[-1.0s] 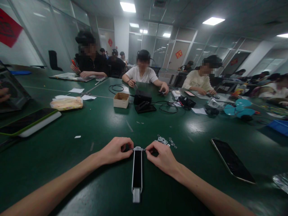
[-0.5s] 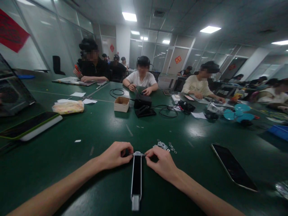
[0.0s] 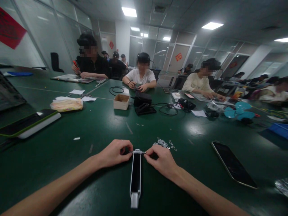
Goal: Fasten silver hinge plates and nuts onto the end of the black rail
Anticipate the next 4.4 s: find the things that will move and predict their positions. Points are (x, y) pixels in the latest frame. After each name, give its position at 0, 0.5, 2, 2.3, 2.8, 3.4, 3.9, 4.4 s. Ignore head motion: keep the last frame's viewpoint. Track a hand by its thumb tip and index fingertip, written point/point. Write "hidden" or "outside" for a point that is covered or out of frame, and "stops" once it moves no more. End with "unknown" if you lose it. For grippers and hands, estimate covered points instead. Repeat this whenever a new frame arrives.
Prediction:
silver hinge plate: (162, 143) (162, 143) (159, 145) (166, 134) (174, 130) (175, 135) (178, 136) (178, 136)
right hand: (146, 155)/(148, 158) (146, 156)/(149, 159) (163, 142)/(160, 142) (169, 134)/(167, 133) (174, 129)/(175, 129) (178, 132)/(177, 132) (160, 139)/(158, 138) (160, 146)/(161, 147)

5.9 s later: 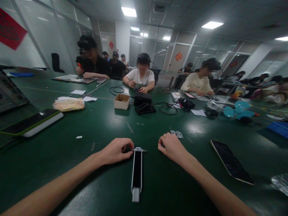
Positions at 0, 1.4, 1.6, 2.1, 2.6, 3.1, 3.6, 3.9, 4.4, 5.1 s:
small silver nut: (159, 145) (145, 150) (144, 150) (144, 149) (143, 149) hidden hidden hidden hidden hidden
right hand: (158, 145)/(160, 147) (147, 153)/(146, 152) (147, 153)/(145, 151) (147, 152)/(144, 151) (145, 153)/(143, 151) (163, 140)/(159, 139) (171, 146)/(167, 147) (170, 146)/(166, 147) (162, 147)/(161, 147) (161, 142)/(159, 141)

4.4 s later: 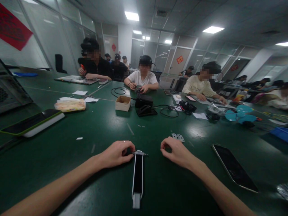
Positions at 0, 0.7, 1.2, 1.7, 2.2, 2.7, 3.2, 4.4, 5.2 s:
small silver nut: hidden hidden (175, 149) (162, 149) (142, 159) (143, 160) (130, 153) (134, 152) hidden
left hand: (132, 156)/(134, 153) (132, 155)/(134, 153) (133, 156)/(134, 153) (132, 154)/(134, 151) (140, 162)/(139, 163) (141, 163)/(141, 163) (127, 154)/(129, 153) (133, 155)/(133, 154) (133, 155)/(134, 154)
right hand: (163, 150)/(162, 150) (163, 145)/(160, 144) (179, 151)/(178, 153) (168, 153)/(165, 152) (143, 162)/(142, 160) (143, 161)/(143, 162) (151, 149)/(147, 150) (148, 155)/(146, 156) (178, 148)/(177, 149)

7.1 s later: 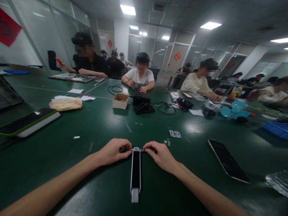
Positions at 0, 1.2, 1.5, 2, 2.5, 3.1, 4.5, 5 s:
left hand: (130, 153)/(131, 151) (131, 153)/(131, 151) (131, 153)/(131, 151) (131, 152)/(131, 151) (129, 153)/(131, 150) (126, 150)/(127, 145) (127, 150)/(129, 147) (127, 150)/(129, 147)
right hand: (146, 150)/(143, 150) (144, 154)/(142, 151) (144, 153)/(142, 150) (144, 153)/(141, 150) (153, 147)/(151, 141) (171, 139)/(169, 141) (170, 138)/(168, 139) (170, 139)/(170, 142)

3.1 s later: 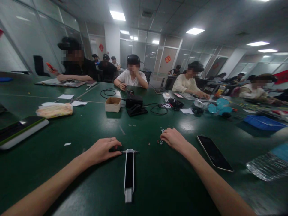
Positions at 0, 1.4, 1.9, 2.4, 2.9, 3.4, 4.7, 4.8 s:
small silver nut: hidden hidden hidden hidden (134, 154) (133, 157) (124, 152) (124, 152)
left hand: (119, 153)/(121, 148) (120, 153)/(122, 149) (120, 153)/(123, 149) (120, 153)/(123, 149) (130, 159)/(131, 154) (131, 161)/(134, 160) (120, 155)/(123, 153) (121, 154)/(123, 152)
right hand: (163, 138)/(162, 140) (162, 137)/(161, 139) (163, 138)/(162, 141) (161, 136)/(160, 137) (137, 155)/(135, 161) (133, 159)/(133, 165) (139, 153)/(138, 154) (139, 153)/(138, 154)

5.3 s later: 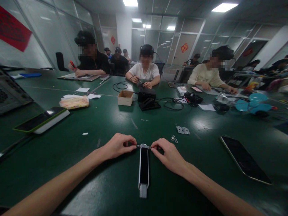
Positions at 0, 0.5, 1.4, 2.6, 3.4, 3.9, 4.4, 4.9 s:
right hand: (153, 149)/(151, 149) (153, 149)/(151, 150) (153, 149)/(151, 149) (153, 150)/(151, 150) (153, 149)/(151, 150) (153, 150)/(151, 150) (166, 135)/(164, 136) (176, 136)/(173, 136)

